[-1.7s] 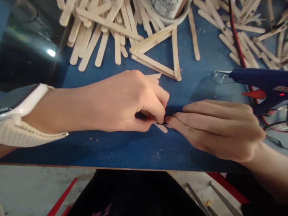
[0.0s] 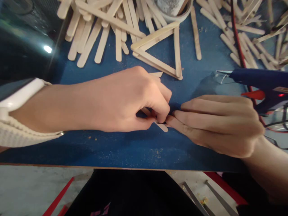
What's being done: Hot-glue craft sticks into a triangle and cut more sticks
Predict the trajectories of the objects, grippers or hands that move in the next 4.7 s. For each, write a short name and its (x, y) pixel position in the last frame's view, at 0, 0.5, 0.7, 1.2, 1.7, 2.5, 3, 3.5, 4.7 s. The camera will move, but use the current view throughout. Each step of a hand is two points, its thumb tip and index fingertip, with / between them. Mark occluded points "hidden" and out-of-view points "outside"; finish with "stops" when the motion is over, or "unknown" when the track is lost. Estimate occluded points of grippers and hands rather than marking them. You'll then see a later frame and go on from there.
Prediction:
left hand: (156, 110)/(156, 129) (153, 109)/(156, 129) (153, 108)/(153, 127) (151, 109)/(150, 128) (153, 114)/(151, 128) (151, 112)/(150, 130) (151, 113)/(151, 130) (154, 113)/(155, 131) (151, 115)/(147, 128)
right hand: (171, 124)/(168, 130) (171, 123)/(170, 130) (170, 120)/(172, 128) (178, 117)/(182, 124) (176, 115)/(179, 125) (173, 115)/(178, 123) (173, 114)/(179, 124) (173, 117)/(177, 127) (173, 120)/(172, 127)

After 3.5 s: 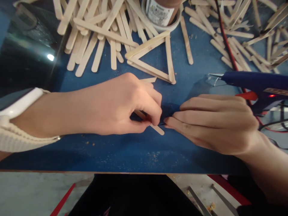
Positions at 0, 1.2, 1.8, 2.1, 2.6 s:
yellow utility knife: (162, 124) (157, 126) (162, 125) (159, 126) (159, 125)
left hand: (149, 118)/(151, 135) (148, 119)/(144, 132) (148, 119)/(148, 131) (149, 119)/(146, 132) (149, 118)/(146, 131)
right hand: (169, 120)/(173, 130) (167, 124)/(169, 130) (170, 121)/(171, 129) (167, 123)/(166, 130) (166, 124)/(164, 129)

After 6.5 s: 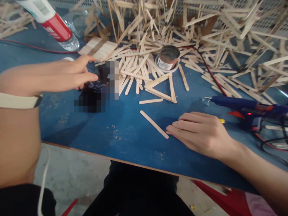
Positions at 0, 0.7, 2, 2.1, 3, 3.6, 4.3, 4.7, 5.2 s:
left hand: (95, 76)/(92, 62) (94, 76)/(97, 66) (96, 80)/(97, 66) (95, 80)/(97, 66) (95, 76)/(98, 67) (90, 75)/(98, 67) (90, 74)/(98, 67) (92, 74)/(98, 66) (93, 72)/(97, 66)

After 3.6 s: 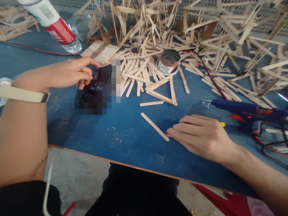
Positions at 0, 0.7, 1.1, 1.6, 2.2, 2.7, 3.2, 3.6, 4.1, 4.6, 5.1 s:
yellow utility knife: (222, 124) (223, 124) (222, 124) (222, 124) (222, 124) (222, 124) (222, 124) (166, 131) stops
left hand: (92, 77)/(100, 69) (92, 77)/(100, 69) (94, 77)/(100, 69) (95, 75)/(99, 69) (99, 79)/(99, 69) (114, 179)/(147, 163) (185, 133)/(195, 147) (159, 125)/(157, 136) (160, 122)/(158, 134) (160, 123)/(159, 134) (158, 124)/(158, 134)

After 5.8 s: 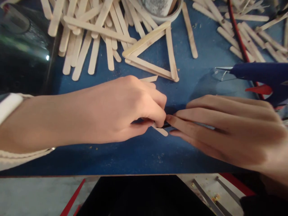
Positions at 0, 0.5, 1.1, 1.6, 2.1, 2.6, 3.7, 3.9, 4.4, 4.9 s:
yellow utility knife: (167, 125) (167, 126) (196, 120) (167, 127) (233, 111) (236, 113) (238, 113) (238, 113) (235, 110) (235, 108)
left hand: (150, 116)/(156, 133) (155, 114)/(159, 133) (157, 114)/(158, 132) (160, 112)/(156, 132) (155, 119)/(152, 130) (157, 117)/(153, 133) unknown
right hand: (176, 124)/(173, 127) (177, 122)/(178, 134) (173, 126)/(177, 138) (173, 123)/(174, 134) (169, 125)/(158, 131) (173, 127)/(161, 133) (170, 127)/(160, 133) (168, 126)/(162, 131) (168, 125)/(160, 135) (167, 125)/(158, 132)

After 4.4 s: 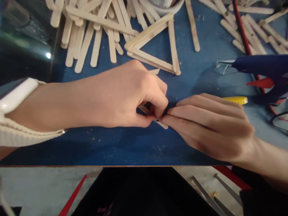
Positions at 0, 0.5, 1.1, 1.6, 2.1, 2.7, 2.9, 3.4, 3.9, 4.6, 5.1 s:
yellow utility knife: (235, 100) (235, 99) (244, 92) (242, 95) (242, 97) (242, 96) (241, 95) (240, 94) (244, 93) (167, 117) (167, 117)
left hand: (154, 110)/(152, 125) (155, 109)/(152, 125) (154, 114)/(150, 124) (155, 114)/(149, 124) (155, 113)/(148, 123) (154, 116)/(146, 124) (154, 116)/(147, 125) (155, 114)/(149, 124) (153, 114)/(147, 124) stops
right hand: (168, 117)/(161, 127) (168, 117)/(159, 125) (176, 114)/(166, 121) (173, 116)/(165, 123) (174, 116)/(164, 124) (171, 115)/(163, 124) (171, 114)/(163, 124) (173, 116)/(166, 123) (173, 119)/(168, 119) (185, 111)/(172, 124) (181, 114)/(176, 119)

